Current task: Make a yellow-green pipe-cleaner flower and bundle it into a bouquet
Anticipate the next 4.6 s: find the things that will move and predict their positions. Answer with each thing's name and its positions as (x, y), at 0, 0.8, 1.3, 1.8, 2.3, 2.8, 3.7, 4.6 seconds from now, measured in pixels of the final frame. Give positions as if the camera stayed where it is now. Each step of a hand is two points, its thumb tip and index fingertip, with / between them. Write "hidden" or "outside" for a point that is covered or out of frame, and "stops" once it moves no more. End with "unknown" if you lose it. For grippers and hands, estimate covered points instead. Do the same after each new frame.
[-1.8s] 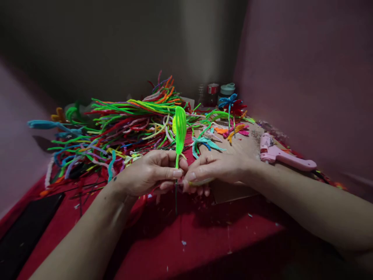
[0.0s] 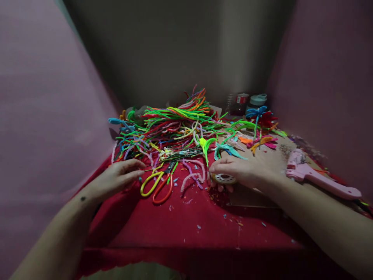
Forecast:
red and yellow scissors: (160, 183) (150, 194) (162, 202) (180, 216) (180, 216) (184, 212) (157, 195) (154, 173)
left hand: (147, 172)/(148, 172) (153, 199)/(156, 188) unknown
right hand: (210, 174)/(214, 184) (210, 174)/(214, 185) (210, 173)/(211, 181) (209, 176)/(210, 181) (209, 172)/(209, 180) (211, 175)/(208, 186) (212, 171)/(209, 180) (211, 170)/(208, 178)

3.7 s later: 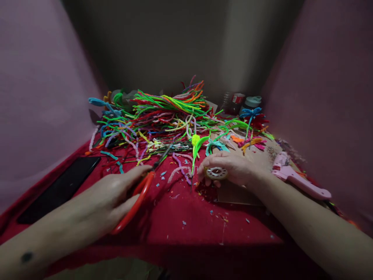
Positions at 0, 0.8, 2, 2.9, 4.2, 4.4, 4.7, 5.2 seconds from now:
yellow-green pipe-cleaner flower: (195, 149) (195, 149) (198, 146) (198, 148) (196, 128) (207, 124) (213, 124) (216, 125)
red and yellow scissors: (142, 189) (140, 165) (133, 171) stops
yellow tape roll with white core: (216, 172) (216, 170) (216, 168) (229, 169) (222, 180) stops
left hand: (148, 201)/(156, 180) (147, 171)/(154, 161) (199, 161)/(196, 169) (196, 153)/(189, 160) (204, 148)/(197, 155) (199, 149)/(198, 149) (203, 160)/(209, 163) (205, 159)/(207, 160)
right hand: (205, 166)/(200, 175) (204, 166)/(199, 174) (202, 164)/(200, 172) (214, 174)/(215, 167) (195, 163)/(197, 170) (199, 155)/(202, 160) (205, 154)/(209, 157) (208, 154)/(209, 158)

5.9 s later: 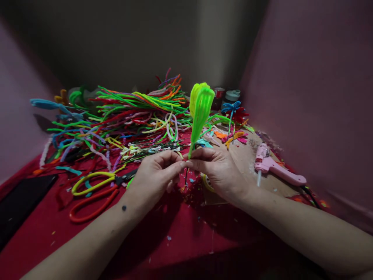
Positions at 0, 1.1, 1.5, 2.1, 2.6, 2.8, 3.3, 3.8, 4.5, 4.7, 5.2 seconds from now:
yellow-green pipe-cleaner flower: (197, 123) (211, 130) (218, 123) (174, 136) (169, 142) (169, 143) (165, 146) (167, 149) (193, 129) (207, 124) (203, 121)
left hand: (189, 162)/(184, 169) (187, 166)/(191, 165) (185, 171)/(192, 168) (177, 153)/(168, 137) (176, 153)/(160, 142) (169, 148)/(155, 135) (179, 159)/(177, 152) (166, 162)/(175, 152) (174, 149)/(162, 127) (174, 144)/(158, 128) (197, 164)/(190, 169)
right hand: (185, 162)/(186, 160) (187, 160)/(188, 157) (187, 159)/(189, 163) (176, 187)/(179, 189) (176, 194)/(181, 194) (174, 195)/(182, 196) (175, 194)/(181, 195) (171, 194)/(181, 191) (182, 163)/(189, 166) (187, 151)/(195, 155) (192, 147)/(191, 156)

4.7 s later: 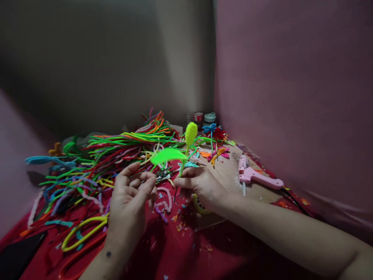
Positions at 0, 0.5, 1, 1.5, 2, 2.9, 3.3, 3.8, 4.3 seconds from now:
yellow-green pipe-cleaner flower: (186, 153) (182, 152) (175, 150) (176, 152) (173, 153) (179, 156) (181, 161) (177, 167) (178, 167)
left hand: (159, 178)/(144, 166) (182, 191)/(177, 198) (178, 192)/(174, 195) (178, 193)/(175, 205) (179, 198)/(182, 205) (181, 201)/(183, 212) (179, 199)/(182, 212) (180, 195)/(180, 200) (179, 196)/(177, 205)
right hand: (171, 182)/(180, 184) (174, 178)/(176, 185) (171, 189)/(173, 186) (173, 189)/(175, 190) (172, 193)/(173, 189) (178, 185)/(177, 183) (178, 188)/(173, 185) (173, 197)/(170, 189) (176, 181)/(171, 176)

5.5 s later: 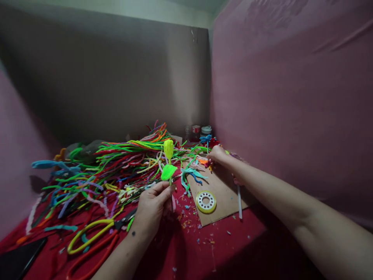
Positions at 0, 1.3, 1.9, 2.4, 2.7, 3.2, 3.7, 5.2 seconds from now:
yellow-green pipe-cleaner flower: (169, 165) (158, 162) (155, 162) (156, 164) (156, 166) (137, 166) (138, 169) (151, 165)
blue pipe-cleaner flower: (206, 141) (173, 142) (168, 153) (166, 154) (165, 157) (142, 158) (140, 159) (157, 159)
red pipe-cleaner flower: (214, 143) (214, 143) (214, 143) (214, 143) (214, 143) (214, 143) (215, 128) (176, 154)
left hand: (178, 185)/(177, 191) (170, 183)/(172, 183) (170, 184)/(172, 182) (175, 185)/(174, 189) (178, 188)/(179, 191) (168, 183)/(163, 194) (169, 183)/(161, 194) (174, 185)/(170, 189)
right hand: (207, 150)/(209, 148) (174, 179)/(181, 180) (170, 191)/(176, 190) (170, 195)/(176, 195) (169, 196)/(175, 198) (204, 150)/(205, 151) (210, 136)/(210, 139) (173, 180)/(176, 184)

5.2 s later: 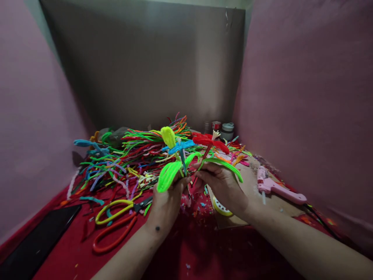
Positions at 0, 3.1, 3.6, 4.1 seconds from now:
yellow-green pipe-cleaner flower: (173, 154) (176, 160) (173, 162) (176, 161)
blue pipe-cleaner flower: (181, 148) (185, 162) (182, 164) hidden
red pipe-cleaner flower: (210, 143) (211, 157) (211, 160) (212, 164)
right hand: (194, 173)/(196, 177) (193, 181)/(197, 195) unknown

